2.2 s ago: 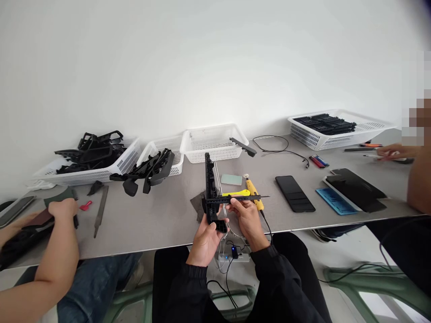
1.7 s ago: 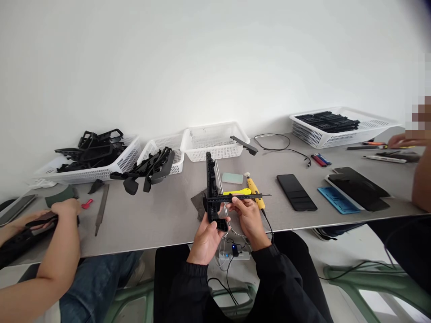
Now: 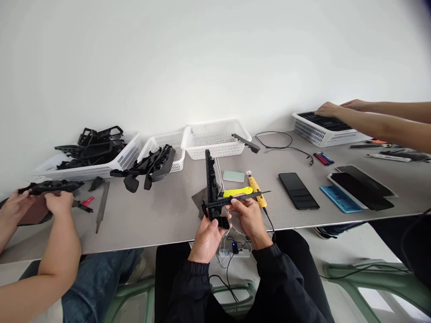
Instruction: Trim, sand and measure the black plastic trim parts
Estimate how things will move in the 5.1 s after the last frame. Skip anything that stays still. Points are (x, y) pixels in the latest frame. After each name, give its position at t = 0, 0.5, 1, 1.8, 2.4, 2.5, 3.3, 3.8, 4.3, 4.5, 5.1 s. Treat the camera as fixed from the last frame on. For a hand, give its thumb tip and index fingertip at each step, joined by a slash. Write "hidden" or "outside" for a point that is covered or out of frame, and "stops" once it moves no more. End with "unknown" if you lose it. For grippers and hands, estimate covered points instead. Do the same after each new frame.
black caliper: (233, 199) (234, 198) (234, 200) (235, 201) (237, 198) (240, 197) (240, 193) (229, 195) (230, 190) (231, 190) (249, 187)
right hand: (231, 198)/(233, 200) (232, 198)/(232, 201) (232, 199)/(235, 201) (233, 200)/(240, 202) (235, 198)/(240, 197) (237, 197)/(242, 194) (233, 196)/(235, 187) (230, 195)/(231, 185) (230, 193)/(232, 183) (230, 193)/(232, 184) (239, 193)/(246, 188)

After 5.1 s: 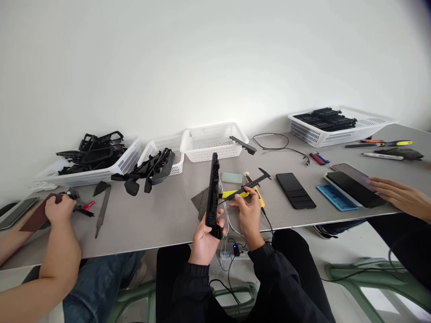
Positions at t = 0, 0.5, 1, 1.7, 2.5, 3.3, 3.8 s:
black caliper: (246, 188) (245, 188) (248, 187) (226, 192) (221, 189) stops
yellow utility knife: (235, 194) (235, 194) (235, 194) (235, 194) (240, 193) (230, 197) (233, 204)
left hand: (213, 227)/(215, 212) (212, 229)/(213, 214) (207, 221)/(207, 226) (209, 219)/(207, 228) (209, 218)/(208, 227) (210, 218)/(209, 225) (211, 220)/(210, 217)
right hand: (237, 194)/(244, 189) (239, 194)/(245, 190) (242, 193)/(246, 190) (225, 196)/(228, 188) (228, 196)/(230, 186) (220, 205)/(217, 203) (213, 209)/(213, 207)

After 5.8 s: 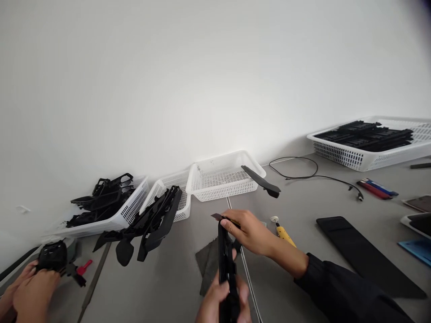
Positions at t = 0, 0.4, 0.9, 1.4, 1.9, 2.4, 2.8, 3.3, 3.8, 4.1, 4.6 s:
long black plastic trim part: (227, 274) (232, 256) (230, 255) stops
yellow utility knife: (232, 223) (243, 209) (246, 217) (249, 215) stops
left hand: (234, 281)/(242, 271) (235, 218)/(240, 222) (233, 235)/(233, 211) stops
right hand: (220, 219)/(229, 233) (236, 208)/(229, 201) (236, 214)/(246, 224) (238, 211)/(249, 222) (238, 213)/(249, 223) (237, 212)/(249, 222) stops

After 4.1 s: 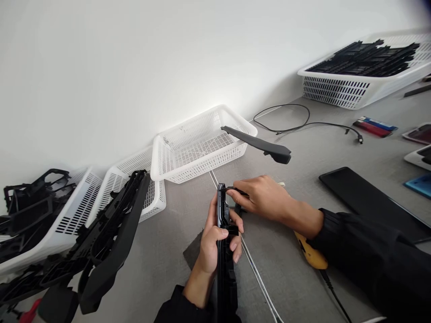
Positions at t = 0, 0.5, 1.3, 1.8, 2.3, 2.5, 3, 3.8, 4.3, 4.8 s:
left hand: (226, 229)/(222, 194) (226, 228)/(221, 193) (226, 227)/(221, 193) (227, 227)/(222, 194) (222, 209)/(227, 204) (223, 210)/(227, 198) (224, 212)/(226, 194) (225, 214)/(227, 198) (225, 213)/(224, 193) (224, 213)/(223, 191)
right hand: (228, 193)/(243, 201) (228, 192)/(243, 201) (226, 196)/(241, 204) (230, 190)/(241, 198) (233, 202)/(237, 205) (232, 204)/(236, 206) (234, 200)/(237, 203) (234, 202)/(237, 205) (234, 201)/(238, 205) (234, 204)/(239, 208)

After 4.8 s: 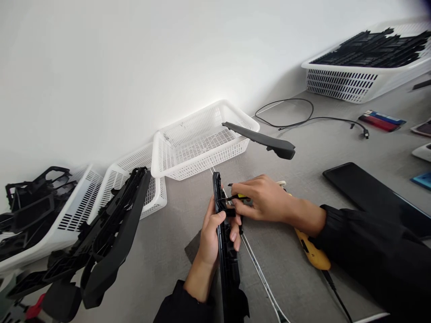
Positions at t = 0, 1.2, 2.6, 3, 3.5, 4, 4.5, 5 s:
yellow utility knife: (244, 197) (245, 203) (245, 194) (247, 189) (247, 187) (247, 187) (246, 183) (247, 178)
left hand: (226, 210)/(225, 188) (222, 211)/(228, 192) (226, 213)/(228, 196) (225, 212)/(229, 203) (227, 212)/(230, 199) (226, 211)/(230, 203) (223, 207)/(230, 195) (215, 203)/(225, 199)
right hand: (235, 201)/(241, 204) (236, 205)/(243, 209) (234, 194)/(240, 199) (235, 190)/(239, 193) (235, 188)/(239, 191) (235, 187)/(238, 190) (236, 182)/(238, 184) (245, 184)/(236, 173)

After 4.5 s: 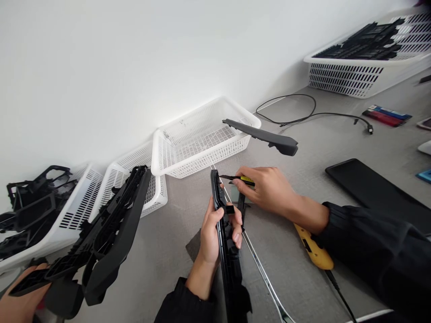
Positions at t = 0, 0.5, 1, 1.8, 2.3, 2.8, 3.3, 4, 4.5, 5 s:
long black plastic trim part: (228, 251) (230, 248) (226, 243) (232, 245) (250, 249) (255, 249) stops
yellow utility knife: (247, 180) (248, 175) (239, 186) (241, 192) (244, 202) (244, 205) (246, 206) (245, 208) stops
left hand: (224, 205)/(231, 192) (216, 201)/(225, 197) (223, 210)/(222, 193) (211, 200)/(227, 208) (213, 202)/(215, 199) (214, 200)/(214, 196) stops
right hand: (236, 180)/(239, 182) (246, 181)/(237, 170) (234, 188)/(221, 181) (233, 196)/(234, 196) (231, 199)/(238, 203) (230, 202)/(237, 205) (231, 201)/(241, 202) (230, 202)/(241, 203) (229, 204)/(239, 204) (229, 203)/(239, 205)

